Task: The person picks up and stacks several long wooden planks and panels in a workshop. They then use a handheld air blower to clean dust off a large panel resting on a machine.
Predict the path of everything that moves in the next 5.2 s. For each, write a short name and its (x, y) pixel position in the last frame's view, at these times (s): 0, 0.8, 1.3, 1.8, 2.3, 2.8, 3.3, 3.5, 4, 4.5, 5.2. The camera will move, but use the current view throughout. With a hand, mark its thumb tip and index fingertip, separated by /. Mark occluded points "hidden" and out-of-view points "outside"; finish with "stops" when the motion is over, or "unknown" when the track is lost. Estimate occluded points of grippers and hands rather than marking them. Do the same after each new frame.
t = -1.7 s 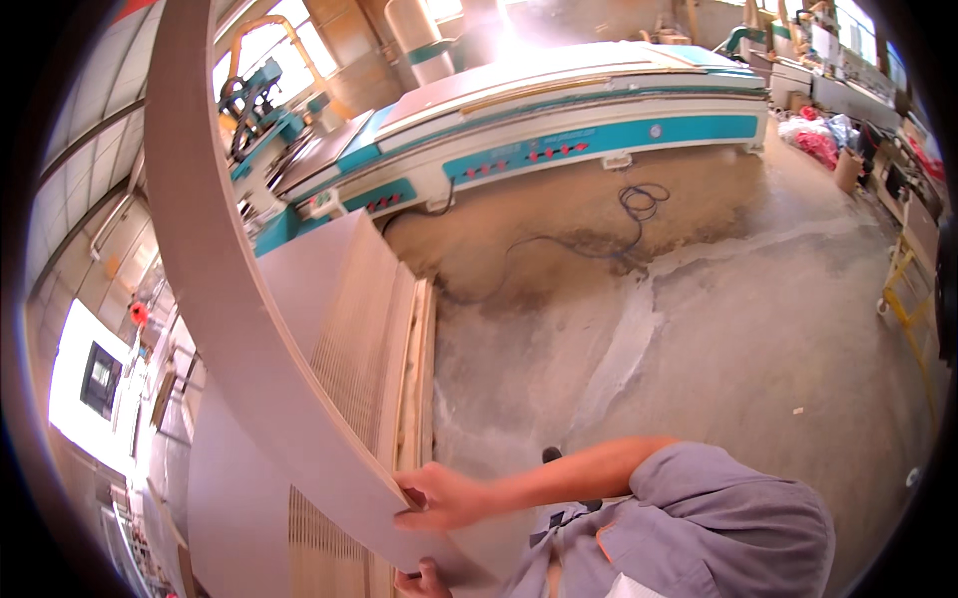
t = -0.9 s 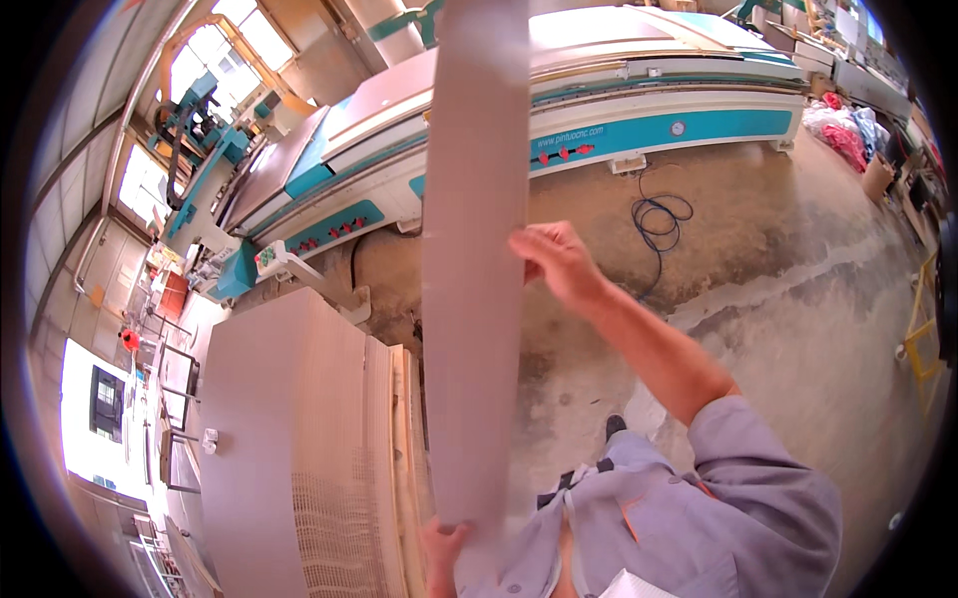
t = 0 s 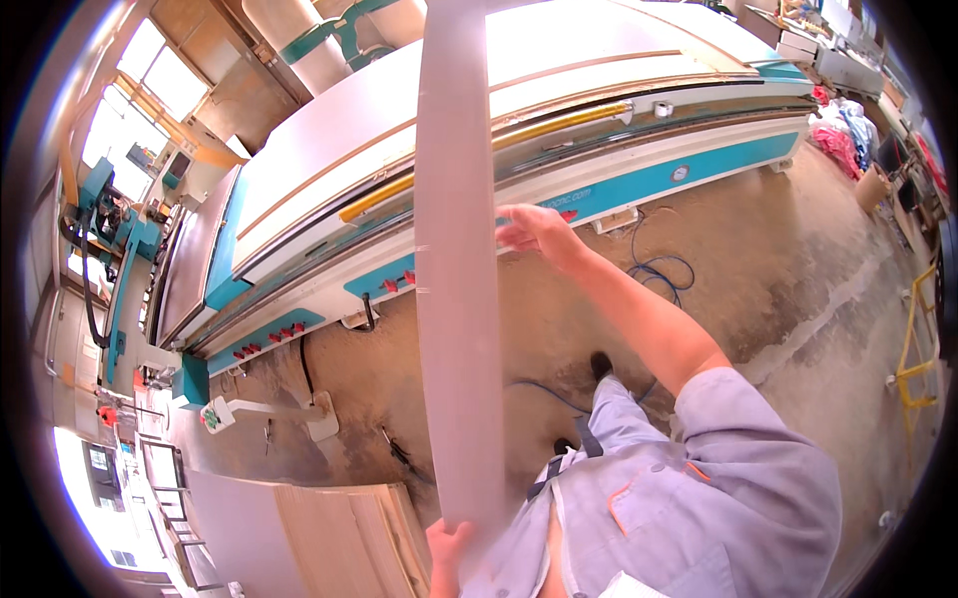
long gray-brown laminated plank: (457, 247) (413, 173) (437, 210) (438, 233) (427, 232) (426, 235) (426, 235) (428, 234) (451, 238) (465, 238) (472, 276)
blue and gray sanding block: hidden hidden (600, 212) (615, 309) (450, 199) (472, 262) (472, 198) (452, 199) (460, 171) (487, 191) (504, 295)
left hand: (468, 523)/(467, 519) (462, 313)/(458, 332) (454, 265)/(452, 285) (434, 246)/(440, 266) (418, 239)/(427, 260) (411, 235)/(422, 254) (417, 242)/(430, 258) (418, 240)/(431, 255) (523, 449)/(514, 461) (514, 467)/(496, 490) (490, 449)/(479, 472)
right hand: (517, 208)/(500, 218) (574, 166)/(570, 156) (609, 210)/(610, 207) (618, 311)/(620, 310) (432, 207)/(435, 186) (457, 269)/(456, 243) (455, 182)/(453, 182) (436, 202)/(433, 191) (444, 175)/(439, 171) (471, 194)/(468, 192) (488, 298)/(488, 302)

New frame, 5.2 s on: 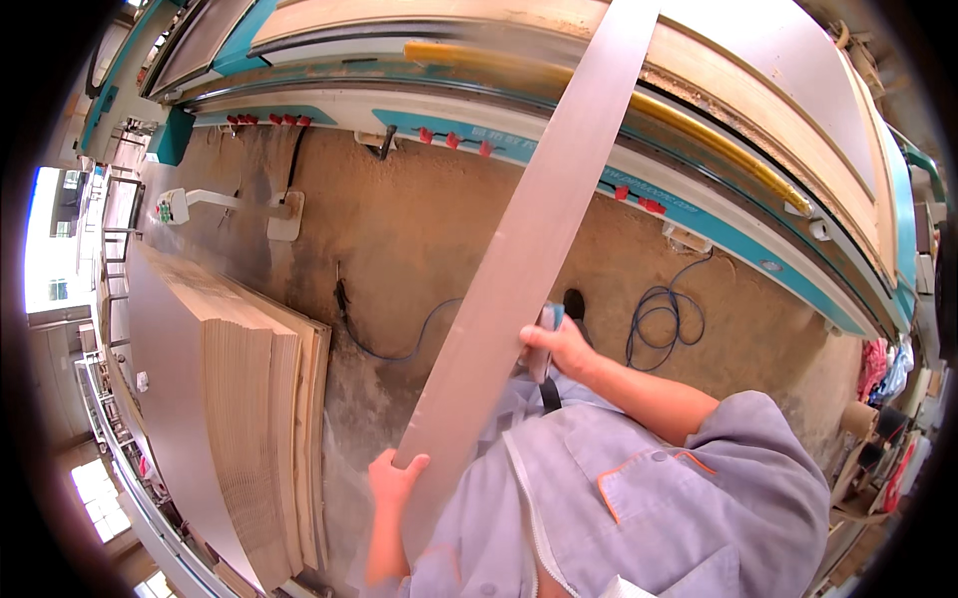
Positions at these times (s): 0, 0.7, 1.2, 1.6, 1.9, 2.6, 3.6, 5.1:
long gray-brown laminated plank: (524, 262) (500, 284) (537, 186) (560, 158) (569, 173) (487, 463) outside outside
blue and gray sanding block: (545, 336) (525, 376) (679, 210) hidden hidden hidden hidden hidden
left hand: (428, 459)/(407, 461) (427, 427)/(408, 435) (398, 414)/(396, 432) (415, 448)/(407, 453) (446, 471)/(428, 470) (461, 557)/(452, 563) outside outside
right hand: (526, 331)/(522, 323) (510, 377)/(505, 359) (684, 201)/(684, 204) (699, 175)/(698, 174) (655, 149)/(637, 152) (547, 204)/(549, 217) (279, 553)/(283, 554) outside

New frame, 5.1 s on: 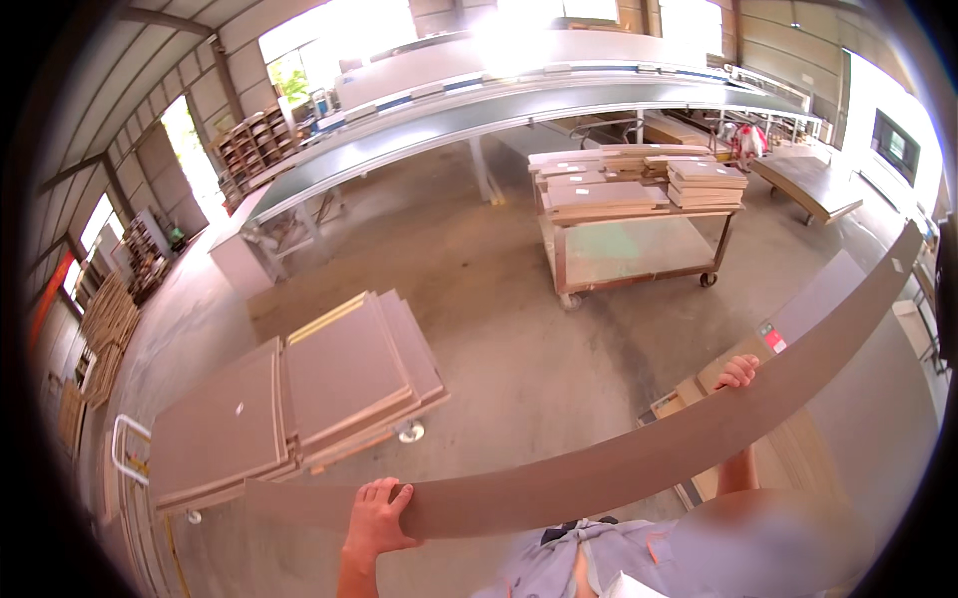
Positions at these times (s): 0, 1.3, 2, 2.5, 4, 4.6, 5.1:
long gray-brown laminated plank: (644, 460) (510, 133) (525, 127) (541, 145) (567, 148) (567, 148) hidden
left hand: (421, 536)/(409, 493) (381, 187)/(385, 173) (421, 152)/(423, 145) (482, 173)/(484, 164) (480, 198)/(486, 200) (517, 248)/(522, 252) (579, 329)/(589, 336)
right hand: (757, 366)/(756, 364) (522, 137)/(519, 133) (535, 146)/(533, 143) (500, 192)/(496, 195) (481, 237)/(479, 238) (464, 313)/(463, 312) (458, 347)/(461, 343)

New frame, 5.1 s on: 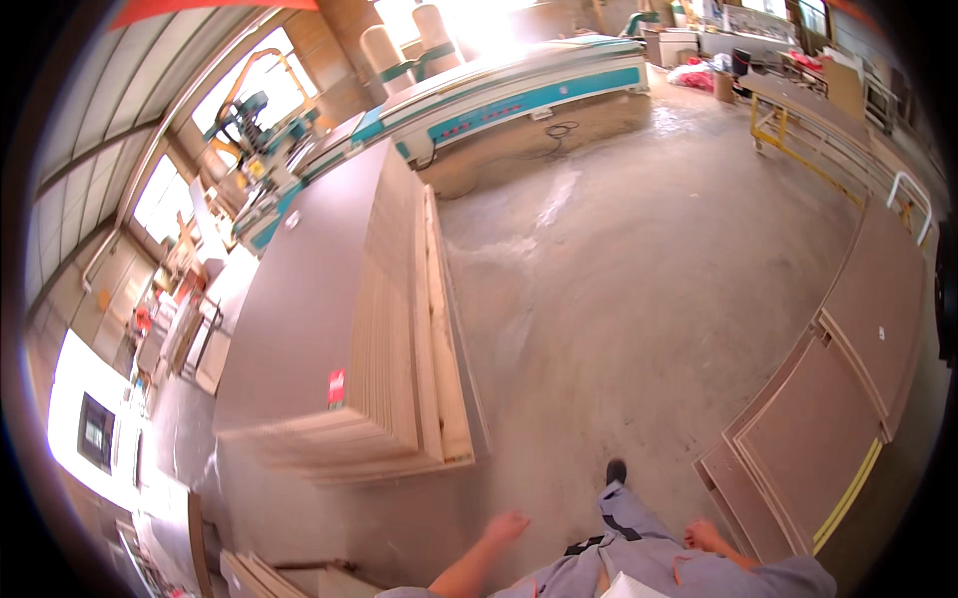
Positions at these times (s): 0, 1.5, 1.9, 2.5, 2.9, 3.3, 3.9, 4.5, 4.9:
flat gray-brown offcut strip: hidden hidden hidden (577, 38) (577, 38) (577, 38) (577, 38) (577, 38) (595, 49)
left hand: (528, 521)/(518, 517) (574, 178)/(569, 187) (576, 142)/(573, 149) (577, 106)/(573, 113) (581, 91)/(580, 96) (588, 62)/(587, 65) (588, 66)/(588, 69) (578, 48)/(577, 51) (596, 35)/(596, 38)
right hand: (685, 528)/(682, 534) (665, 155)/(665, 157) (662, 149)/(664, 151) (641, 104)/(641, 105) (630, 85)/(630, 85) (648, 94)/(647, 94) (614, 45)/(614, 47) (605, 43)/(606, 45) (625, 29)/(624, 32)

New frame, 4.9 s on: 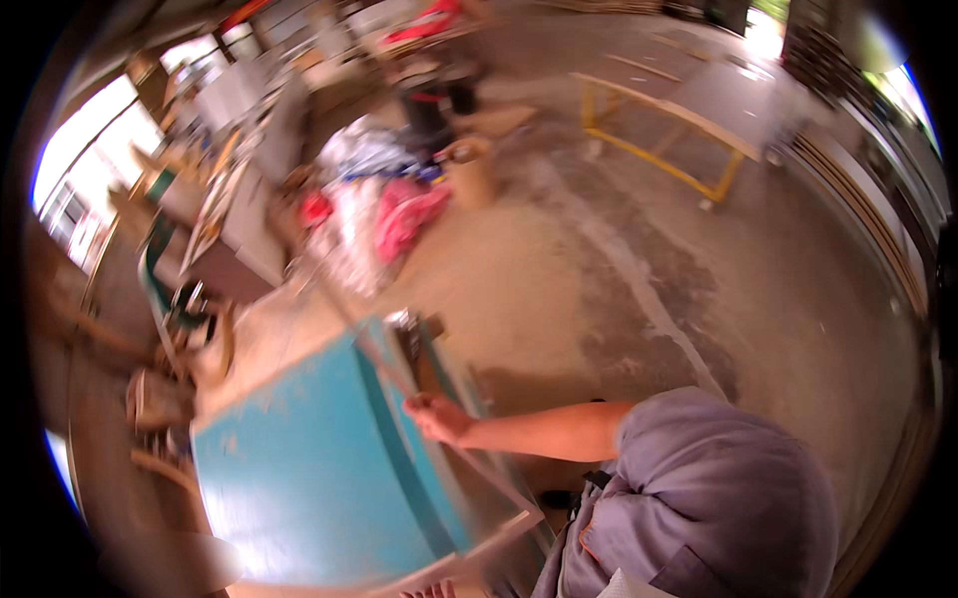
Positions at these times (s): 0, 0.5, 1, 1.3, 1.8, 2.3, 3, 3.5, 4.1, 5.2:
thin wooden offcut strip: (383, 366) (499, 112) (604, 73) (625, 57) (600, 36) (556, 1) outside outside outside outside
flat gray-brown offcut strip: (449, 568) (466, 400) (375, 300) (383, 191) (402, 134) (440, 63) (482, 4) outside (522, 0) (528, 6)
left hand: (384, 569)/(391, 565) (331, 289)/(348, 289) (289, 251)/(305, 241) (325, 129)/(336, 129) (344, 58)/(356, 59) (416, 5)/(422, 10) outside outside outside outside/(526, 2)
right hand: (402, 403)/(417, 417) (527, 161)/(525, 182) (618, 73)/(600, 79) (660, 43)/(643, 45) (645, 31)/(632, 34) outside/(574, 3) (536, 1)/(538, 5) (547, 8)/(550, 12) (548, 6)/(549, 10) (553, 2)/(555, 6)

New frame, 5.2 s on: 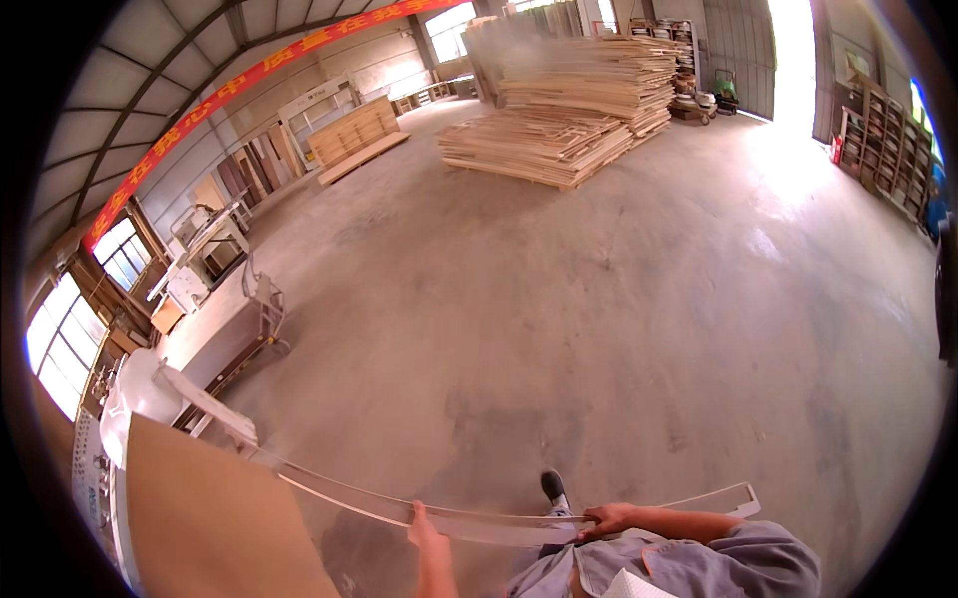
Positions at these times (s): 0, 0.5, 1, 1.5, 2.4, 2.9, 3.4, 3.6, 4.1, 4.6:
thin wooden offcut strip: (449, 511) (473, 315) (634, 160) (629, 169) (517, 95) (478, 124) (503, 124) (506, 130) stops
flat gray-brown offcut strip: (442, 526) (460, 303) (429, 262) (407, 215) (433, 147) (470, 136) (489, 130) (490, 133) (495, 140) (503, 141)
left hand: (419, 498)/(423, 501) (453, 283)/(455, 293) (384, 248)/(389, 253) (362, 190)/(363, 193) (409, 126)/(410, 132) (466, 133)/(467, 136) (485, 128)/(487, 130) (488, 131)/(490, 133) (493, 139)/(494, 141) (495, 142)/(491, 144)
right hand: (581, 535)/(586, 521) (569, 333)/(576, 349) (651, 136)/(644, 141) (671, 157)/(666, 159) (509, 99)/(509, 103) (506, 119)/(508, 121) (519, 119)/(521, 119) (523, 124)/(525, 124) (526, 138)/(529, 138) (523, 142)/(528, 142)

